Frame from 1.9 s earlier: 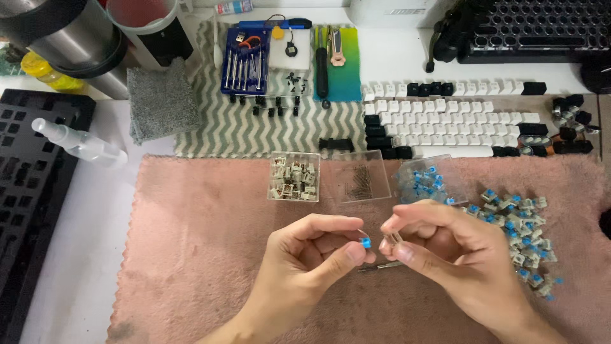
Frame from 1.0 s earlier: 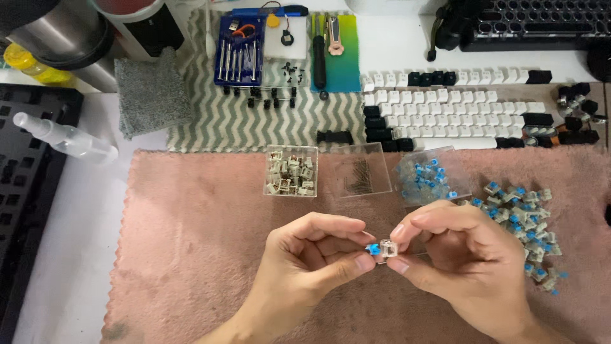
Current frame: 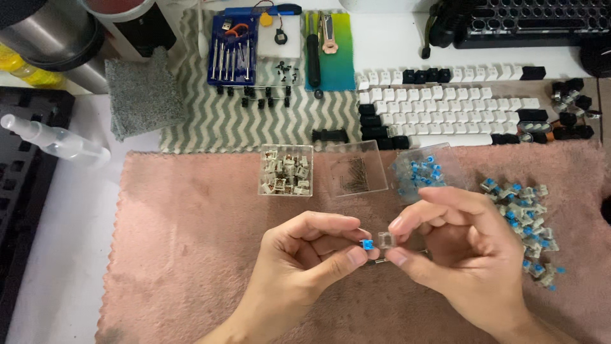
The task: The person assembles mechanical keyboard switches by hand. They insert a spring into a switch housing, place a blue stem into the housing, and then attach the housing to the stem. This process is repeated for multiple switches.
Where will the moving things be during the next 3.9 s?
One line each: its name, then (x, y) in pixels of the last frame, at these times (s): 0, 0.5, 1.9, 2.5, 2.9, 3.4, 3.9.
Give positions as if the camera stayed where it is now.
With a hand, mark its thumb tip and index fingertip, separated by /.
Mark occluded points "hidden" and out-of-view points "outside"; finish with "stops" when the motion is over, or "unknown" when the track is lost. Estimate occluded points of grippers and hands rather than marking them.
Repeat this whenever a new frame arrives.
blue switch stem: (368, 245) (365, 245) (374, 258) (373, 258) (369, 256) (372, 256) (369, 251)
clear switch top housing: (386, 240) (397, 245) (375, 256) (374, 258) (371, 256) stops
left hand: (360, 256)/(357, 231) (359, 255)/(360, 241) (363, 255)/(363, 243) (366, 259)/(358, 250) (363, 255)/(358, 250) (364, 256)/(362, 248) (361, 250)/(357, 237)
right hand: (396, 259)/(427, 193) (405, 251)/(392, 240) (373, 263)/(387, 242) (371, 269)/(381, 252) (370, 268)/(382, 249) (368, 271)/(380, 255) (372, 266)/(379, 252)

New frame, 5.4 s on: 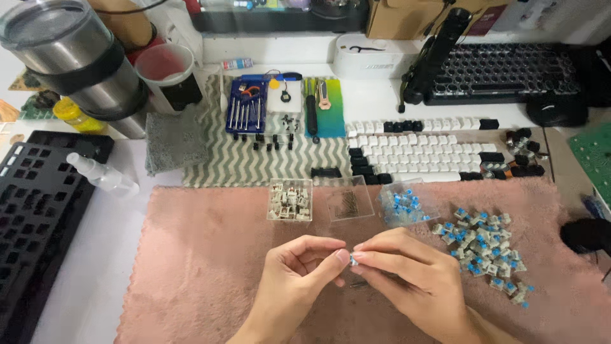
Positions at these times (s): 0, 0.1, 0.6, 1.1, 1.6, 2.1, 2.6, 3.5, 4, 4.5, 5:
blue switch stem: (352, 259) (352, 258) (359, 259) (359, 260) (359, 259) (364, 268) (354, 253) (352, 259) (353, 268) (348, 261) (354, 272)
clear switch top housing: (353, 259) (353, 258) (359, 259) (359, 260) (360, 259) (364, 268) (354, 253) (353, 260) (354, 268) (348, 261) (354, 272)
small metal spring: hidden hidden hidden hidden hidden hidden hidden (374, 263) (359, 267) (355, 260) (361, 270)
left hand: (346, 256)/(348, 251) (344, 254)/(346, 249) (348, 259)/(354, 247) (349, 258)/(354, 242) (348, 258)/(353, 239) (357, 270)/(350, 242) (348, 259)/(353, 235) (352, 277)/(356, 253) (355, 285)/(358, 259) (348, 281)/(346, 258) (348, 286)/(357, 268)
right hand: (357, 268)/(354, 260) (355, 271)/(355, 259) (359, 268)/(375, 239) (361, 268)/(379, 235) (361, 269)/(379, 237) (356, 276)/(358, 256) (362, 274)/(366, 241) (384, 261)/(379, 255) (370, 273)/(362, 264) (383, 236)/(376, 230) (288, 204)/(288, 198)

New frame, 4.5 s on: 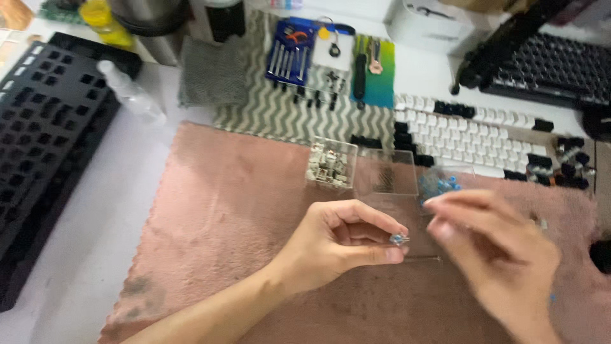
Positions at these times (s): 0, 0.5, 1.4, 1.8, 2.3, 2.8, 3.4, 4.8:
blue switch stem: (397, 239) (406, 251) (407, 274) (403, 268) (395, 245) (395, 238) (397, 243) (393, 231)
clear switch top housing: (397, 239) (406, 251) (407, 274) (403, 268) (395, 245) (395, 238) (397, 243) (398, 231)
small metal spring: (406, 239) (416, 250) (426, 271) (415, 258) (404, 245) (406, 244) (408, 243) hidden
white switch bottom housing: hidden hidden hidden (337, 163) (447, 209) (445, 228) (429, 240) (402, 235)
left hand: (395, 259)/(394, 236) (399, 264)/(408, 247) (390, 293)/(402, 253) (390, 284)/(398, 251) (391, 259)/(399, 238) (390, 252)/(395, 231) (391, 257)/(398, 237) (396, 239)/(395, 209)
right hand: (437, 220)/(431, 212) (331, 168)/(330, 162) (332, 166)/(331, 172) (337, 171)/(331, 152) (450, 222)/(443, 209) (462, 235)/(439, 221) (435, 255)/(435, 236) (410, 249)/(407, 231)

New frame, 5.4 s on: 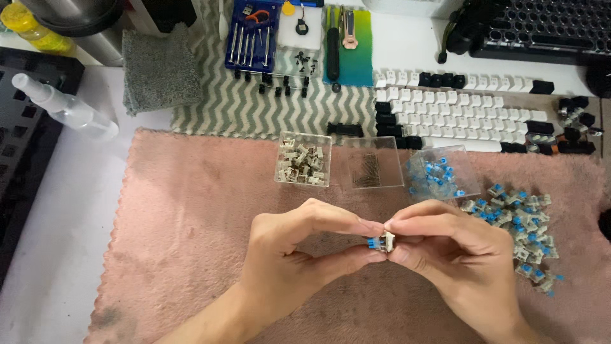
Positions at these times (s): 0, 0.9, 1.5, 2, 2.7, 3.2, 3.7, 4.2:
blue switch stem: (373, 244) (380, 242) (377, 255) (374, 263) (373, 244) (395, 245) hidden hidden
clear switch top housing: (379, 244) (383, 242) (383, 257) (380, 264) (378, 245) (396, 251) hidden hidden
white switch bottom housing: (389, 242) (390, 243) (392, 258) (386, 265) (384, 245) (398, 256) (391, 245) (392, 244)
left hand: (380, 256)/(370, 230) (378, 259)/(377, 245) (382, 268)/(386, 241) (380, 267)/(387, 225) (384, 259)/(380, 205) (391, 267)/(388, 252) (374, 248)/(378, 243) (375, 250)/(387, 247)
right hand: (394, 254)/(394, 232) (391, 253)/(397, 240) (395, 268)/(399, 257) (393, 274)/(395, 266) (389, 247)/(389, 227) (394, 271)/(411, 247) (403, 249)/(401, 237) (406, 244)/(404, 235)

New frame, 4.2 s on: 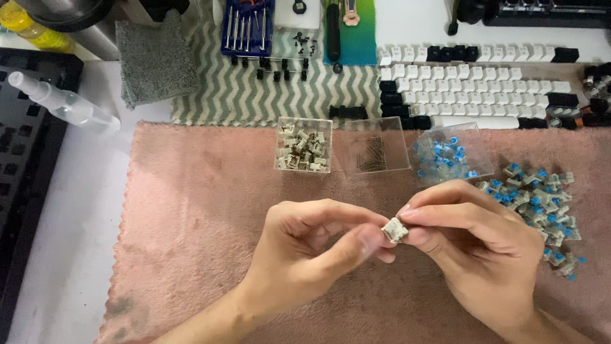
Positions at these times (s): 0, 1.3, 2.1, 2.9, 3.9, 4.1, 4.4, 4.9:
blue switch stem: hidden hidden hidden hidden (340, 187) (335, 174) (329, 155) (319, 126)
left hand: (375, 236)/(388, 233) (372, 213)/(386, 224) (365, 211)/(381, 215) (367, 213)/(383, 215) (360, 204)/(387, 212) (365, 221)/(384, 238) (366, 218)/(365, 240) (270, 95)/(280, 86)
right hand: (410, 229)/(407, 220) (514, 196)/(510, 166) (444, 152)/(437, 146) (438, 101)/(439, 106) (384, 182)/(356, 165) (378, 133)/(363, 124) (370, 139)/(374, 132) (384, 181)/(356, 120)

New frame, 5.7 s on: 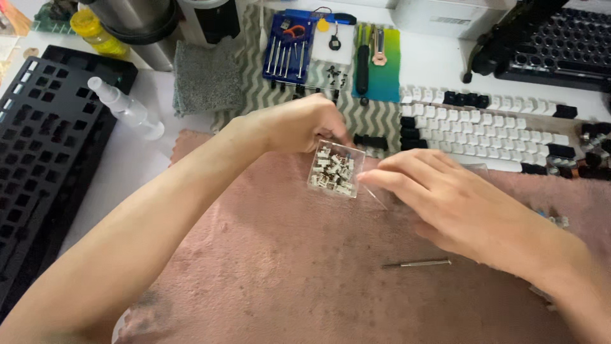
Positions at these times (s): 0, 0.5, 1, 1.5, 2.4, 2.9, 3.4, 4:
clear plastic spring box: (382, 186) (389, 190) (401, 194) (387, 203) (469, 34) (436, 31) (438, 42) (438, 42)
bunch of metal springs: (388, 198) (389, 210) (382, 214) stops
blue switch stem: hidden hidden (258, 117) (283, 161) (289, 160) (287, 173) (285, 186) (357, 267)
left hand: (318, 140)/(350, 154) (345, 129)/(348, 130) (254, 98)/(248, 139) (274, 151)/(298, 164) (281, 162)/(293, 157) (276, 161)/(287, 153) (275, 191)/(291, 182) (363, 279)/(361, 266)
right hand: (424, 216)/(362, 182) (421, 220)/(364, 188) (437, 224)/(373, 177) (423, 209)/(357, 191) (457, 60)/(465, 2) (429, 60)/(441, 17) (423, 217)/(396, 205) (408, 234)/(398, 227)

